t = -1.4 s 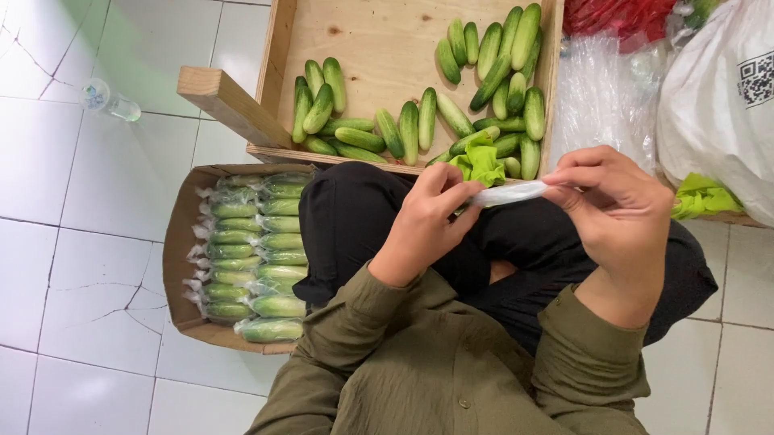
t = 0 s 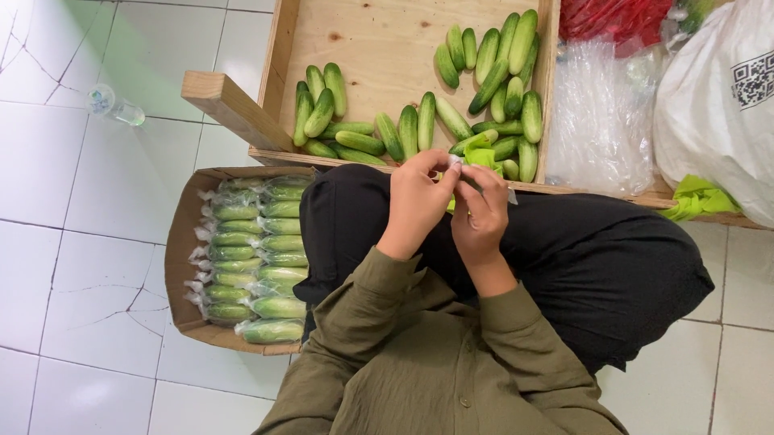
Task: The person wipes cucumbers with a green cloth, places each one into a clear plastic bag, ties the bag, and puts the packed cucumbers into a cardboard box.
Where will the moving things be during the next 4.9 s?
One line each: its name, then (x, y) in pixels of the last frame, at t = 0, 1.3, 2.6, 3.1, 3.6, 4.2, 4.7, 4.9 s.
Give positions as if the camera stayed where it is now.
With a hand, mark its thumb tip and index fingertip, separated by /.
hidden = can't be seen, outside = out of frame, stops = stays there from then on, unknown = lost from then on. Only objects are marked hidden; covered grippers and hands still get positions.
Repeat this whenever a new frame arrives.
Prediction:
cucumber in knotted plastic bag: (452, 187) (462, 206) (442, 240) (441, 244) (443, 245) (428, 199) (372, 219) (315, 242)
left hand: (460, 167)/(456, 163) (468, 194)/(458, 184) (452, 186)/(457, 179) (466, 195)/(460, 185) (472, 193)/(471, 188) (401, 174)/(394, 158) (332, 193)/(336, 180) (274, 221)/(279, 208)
right hand: (453, 177)/(449, 179) (465, 185)/(470, 186) (458, 191)/(459, 194) (471, 182)/(468, 191) (493, 169)/(489, 176) (443, 224)/(445, 195) (390, 228)/(380, 207) (329, 251)/(319, 233)

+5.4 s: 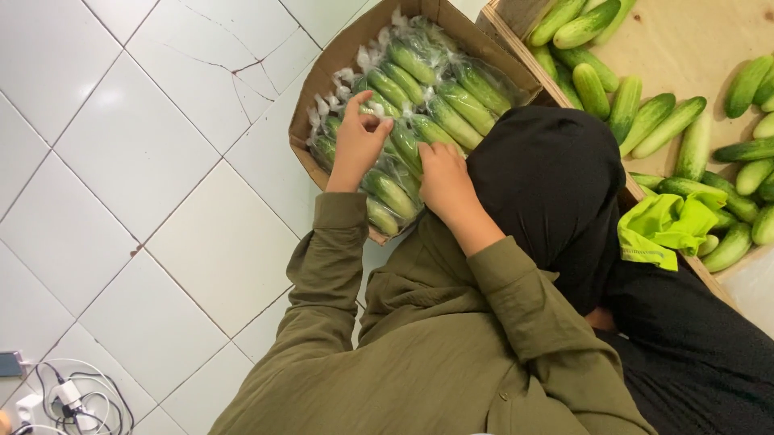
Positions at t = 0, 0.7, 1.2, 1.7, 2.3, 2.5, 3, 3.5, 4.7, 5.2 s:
cucumber in knotted plastic bag: (406, 144) (419, 153) stops
green wiping cloth: (664, 227) (664, 227) (664, 227) (707, 221) (640, 209) (644, 208) (643, 212) (708, 228) (733, 186) outside
pale-tipped green cucumber: (590, 91) (590, 91) (590, 91) (590, 91) (590, 91) (590, 91) (612, 108) (758, 161) (716, 211) (735, 200)
left hand: (391, 122)/(371, 94) (410, 137)/(400, 118) (525, 130)/(529, 104) (679, 220)/(688, 200) (669, 180)/(662, 177) (656, 120)/(642, 119) (606, 78)/(593, 82) (754, 158)/(735, 127) (740, 180)/(746, 187) (748, 160)/(760, 157)
right hand: (426, 176)/(422, 147) (438, 176)/(439, 155) (650, 175)/(652, 163) (641, 232)/(693, 210) (622, 221)/(616, 218) (629, 226)/(621, 223) (633, 226)/(626, 223) (731, 244)/(719, 234) (756, 175)/(750, 175) outside

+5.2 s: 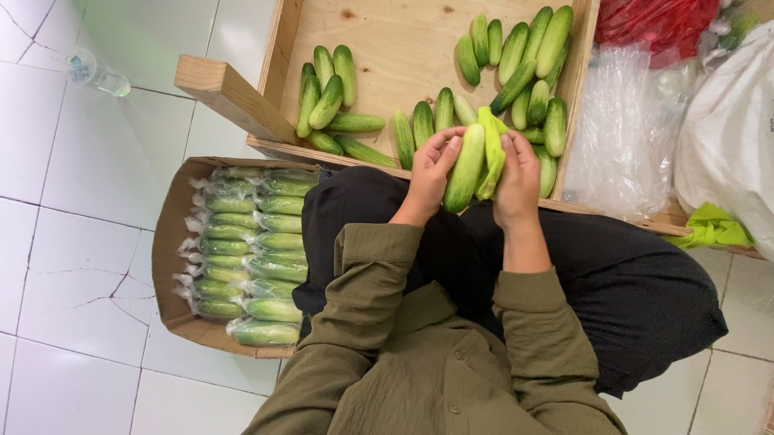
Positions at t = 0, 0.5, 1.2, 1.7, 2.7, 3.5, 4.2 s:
green wiping cloth: (491, 151) (455, 157) (459, 152) (461, 142) (450, 151) (434, 161) (472, 131)
pale-tipped green cucumber: (464, 168) (449, 171) (452, 159) (451, 167) (445, 162) (437, 144) (458, 168)
left hand: (453, 137)/(464, 128) (449, 130)/(463, 133) (444, 132)/(460, 128) (451, 134)/(464, 132) (446, 131)/(456, 130) (422, 125)/(431, 110) (458, 139)/(468, 132)
right hand: (507, 137)/(494, 130) (451, 167)/(475, 127) (467, 153)/(481, 118) (465, 138)/(477, 109) (453, 147)/(482, 112) (431, 180)/(445, 141) (480, 119)/(478, 121)

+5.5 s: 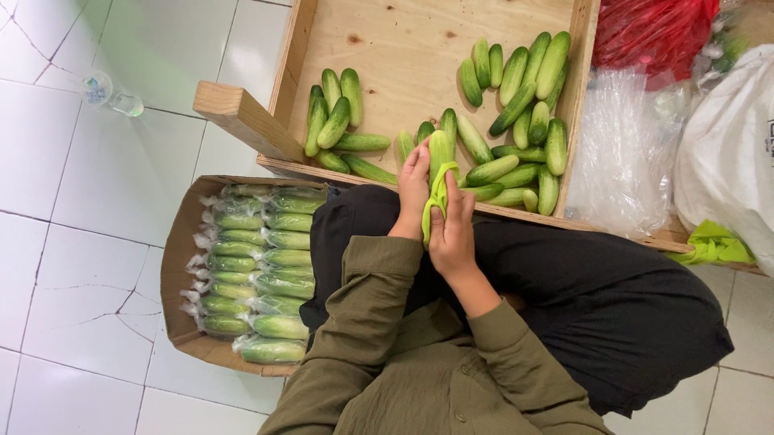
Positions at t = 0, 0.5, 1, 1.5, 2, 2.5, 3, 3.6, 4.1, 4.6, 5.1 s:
green wiping cloth: (438, 197) (486, 163) (446, 191) (496, 168) (453, 186) (485, 162) (468, 180) (489, 188) (499, 195) stops
pale-tipped green cucumber: (440, 169) (466, 190) (448, 169) (472, 192) (458, 172) (469, 193) (463, 188) (470, 194) (551, 231) (601, 246) (602, 240)
left hand: (424, 148)/(431, 138) (475, 158)/(481, 147) (433, 148)/(441, 136) (488, 167)/(494, 154) (444, 154)/(451, 150) (475, 163)/(478, 168) (465, 155)/(468, 169) (470, 166)/(468, 176) (556, 201)/(551, 203) (605, 205)/(603, 179) (595, 186)/(591, 183)
right hand: (439, 205)/(451, 170) (496, 151)/(491, 157) (446, 201)/(464, 164) (501, 161)/(504, 152) (446, 198)/(473, 161) (495, 154)/(499, 137) (476, 176)/(493, 144) (472, 208)/(494, 188) (562, 217)/(552, 218) (616, 230)/(599, 220) (616, 225)/(601, 214)

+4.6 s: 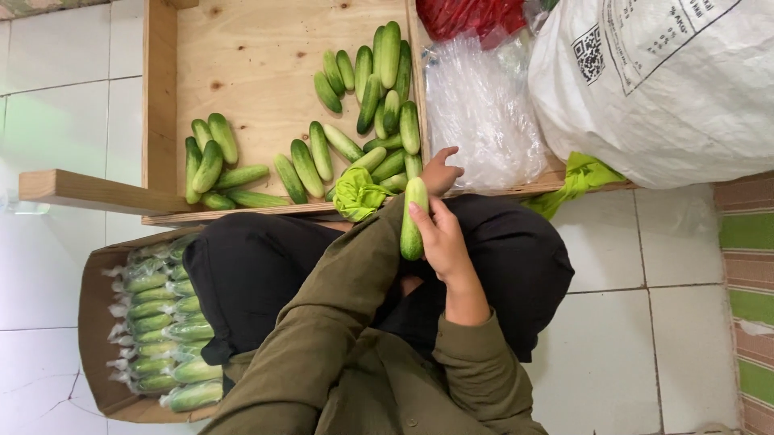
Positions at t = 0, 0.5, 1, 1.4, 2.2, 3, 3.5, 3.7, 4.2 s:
pale-tipped green cucumber: (414, 219) (421, 212) (434, 210) (438, 212) (390, 227) (335, 261) (324, 290) (323, 288) (279, 264)
clear plastic bag: hidden hidden (437, 119) (417, 138) (328, 243) (309, 250) (312, 252) (323, 259) (308, 262)
left hand: (463, 172)/(458, 147) (451, 156)/(452, 154) (444, 149)/(427, 120) (410, 129)/(418, 121) (328, 245)/(335, 219) (310, 262)/(309, 253) (309, 260)/(309, 249) (314, 263)/(314, 252) (316, 290)/(322, 243)
right hand: (412, 201)/(412, 194) (420, 195)/(419, 187) (435, 191)/(429, 183) (442, 195)/(434, 186) (363, 238)/(374, 216) (325, 278)/(348, 243) (315, 297)/(328, 272) (314, 295)/(324, 271) (280, 276)/(283, 240)

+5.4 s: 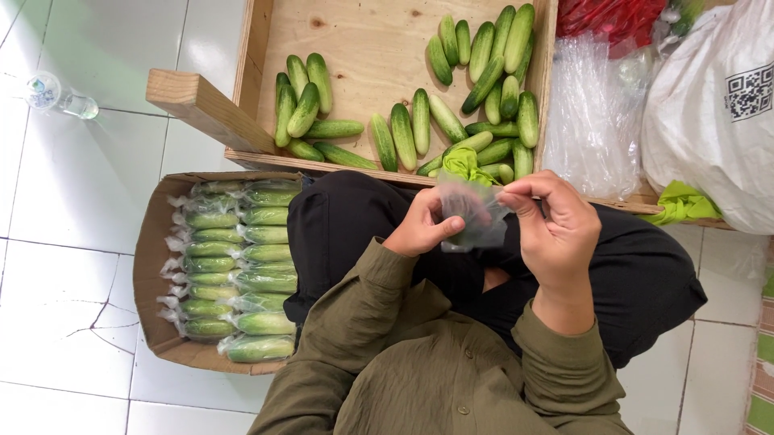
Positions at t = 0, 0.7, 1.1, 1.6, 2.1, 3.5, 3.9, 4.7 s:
pale-tipped green cucumber: (461, 217) (441, 201) (438, 195) (463, 220) (439, 193) (443, 180) (446, 184) (445, 220)
clear plastic bag: (469, 214) (437, 149) (436, 143) (499, 183) (445, 144) (421, 130) (422, 137) (471, 172)
left hand: (474, 220)/(482, 212) (464, 190)/(466, 171) (460, 179)/(457, 161) (489, 228)/(491, 220) (464, 179)/(463, 162) (389, 154)/(445, 151) (440, 173)/(445, 142) (475, 202)/(472, 202)
right hand: (503, 186)/(506, 195) (475, 209)/(494, 173) (484, 212)/(489, 207) (504, 167)/(508, 153) (477, 204)/(483, 177) (434, 213)/(457, 198) (456, 214)/(467, 198) (449, 213)/(456, 172)

